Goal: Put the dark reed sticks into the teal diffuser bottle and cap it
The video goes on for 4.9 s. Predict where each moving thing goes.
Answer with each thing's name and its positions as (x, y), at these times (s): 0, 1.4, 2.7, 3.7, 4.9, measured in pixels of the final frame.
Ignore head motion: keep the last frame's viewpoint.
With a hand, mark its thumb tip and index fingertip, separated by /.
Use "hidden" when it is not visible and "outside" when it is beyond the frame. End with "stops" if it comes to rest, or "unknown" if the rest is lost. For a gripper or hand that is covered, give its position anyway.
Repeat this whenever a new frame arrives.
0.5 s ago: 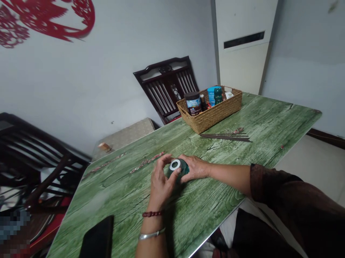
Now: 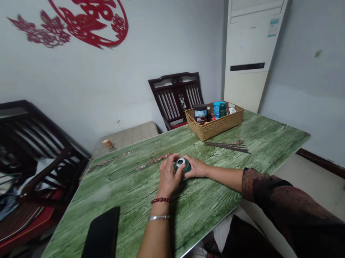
teal glass diffuser bottle: (184, 166) (178, 162) stops
shiny ring cap: (181, 163) (175, 155) stops
left hand: (184, 164)/(180, 156) (169, 184)/(165, 181) (166, 177)/(167, 189) (179, 176)/(173, 185) (180, 160)/(168, 150)
right hand: (182, 179)/(180, 162) (201, 175)/(198, 169) (204, 148)/(209, 160) (191, 167)/(200, 171) (177, 172)/(175, 156)

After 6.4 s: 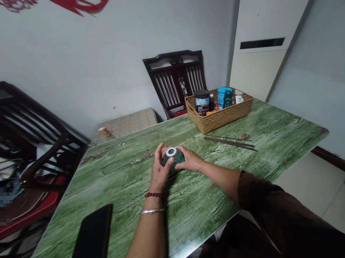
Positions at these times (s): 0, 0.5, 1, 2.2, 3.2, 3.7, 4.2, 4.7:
shiny ring cap: (171, 152) (143, 169) hidden (147, 175) stops
dark reed stick: hidden hidden hidden hidden (220, 145) (199, 125) (178, 134) (176, 135)
left hand: (173, 158)/(163, 145) (152, 166)/(146, 159) (155, 165)/(147, 160) (180, 161)/(170, 148) (180, 162)/(171, 149) (186, 166)/(178, 151) stops
right hand: (175, 169)/(173, 150) (174, 170)/(174, 150) (174, 168)/(174, 143) (224, 146)/(223, 143) (225, 146)/(223, 146) (197, 131)/(196, 128) (175, 139)/(175, 138) (230, 145)/(228, 143)

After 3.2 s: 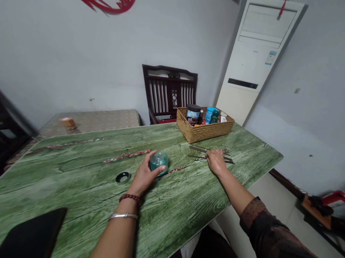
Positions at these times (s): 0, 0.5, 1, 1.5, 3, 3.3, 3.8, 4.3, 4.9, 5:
teal glass diffuser bottle: (158, 163) (164, 166) stops
dark reed stick: (204, 157) (194, 130) (171, 136) stops
left hand: (165, 166)/(157, 152) (170, 171)/(164, 155) stops
right hand: (208, 158)/(206, 157) (193, 134)/(191, 132) (169, 140)/(169, 139) (213, 157)/(211, 155) (165, 144)/(171, 142) (191, 145)/(190, 144) (211, 156)/(208, 153) (210, 157)/(209, 155) (208, 148)/(206, 148) (205, 142)/(205, 140)

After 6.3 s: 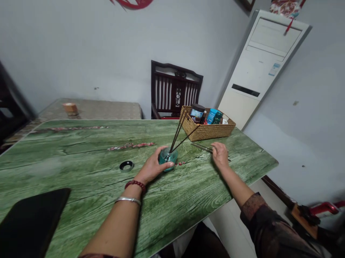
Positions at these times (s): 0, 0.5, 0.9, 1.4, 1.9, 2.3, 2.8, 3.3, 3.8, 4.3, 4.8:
dark reed stick: hidden hidden hidden hidden (205, 157) (208, 142) (192, 123) (177, 132) (167, 131) stops
dark reed stick: hidden hidden hidden hidden hidden hidden (220, 161) (220, 161) (220, 161) (207, 158) (211, 135)
right hand: (214, 148)/(210, 145) (210, 155)/(209, 152) (210, 155)/(209, 153) (210, 155)/(209, 153) (208, 157)/(207, 157) (210, 145)/(209, 146) (185, 126)/(187, 124) (170, 137)/(171, 133) (212, 151)/(208, 149) (210, 159)/(209, 160) (208, 139)/(207, 137)

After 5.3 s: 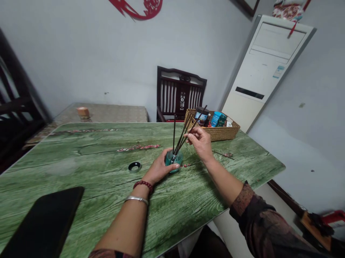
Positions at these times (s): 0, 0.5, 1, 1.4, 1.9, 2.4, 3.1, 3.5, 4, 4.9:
teal glass diffuser bottle: (174, 161) (174, 160) (174, 161) (174, 161) (173, 161) (174, 160) (176, 161) (170, 147) (169, 133) (170, 134)
dark reed stick: (175, 133) (175, 133) (175, 133) (175, 133) (175, 133) (175, 133) (171, 135) (163, 127) (163, 112) hidden
dark reed stick: (191, 129) (186, 138) (186, 138) (186, 138) (186, 138) hidden hidden hidden hidden hidden
dark reed stick: (219, 153) (219, 153) (213, 151) (211, 149) (225, 129) (198, 129) hidden hidden hidden hidden
left hand: (179, 165)/(175, 150) (179, 164)/(174, 150) (178, 164)/(174, 150) (179, 165)/(174, 150) (179, 165)/(174, 150) (179, 165)/(175, 150) (180, 166)/(173, 152) (174, 149)/(166, 138) (169, 134)/(159, 125) (162, 159)/(150, 138)
right hand: (187, 133)/(189, 134) (206, 149)/(202, 145) (213, 154)/(212, 153) (213, 151)/(211, 151) (202, 134)/(204, 133) (184, 137)/(186, 138) (199, 165)/(199, 167) (197, 166)/(197, 167) (197, 163)/(196, 164) (206, 142)/(201, 125)

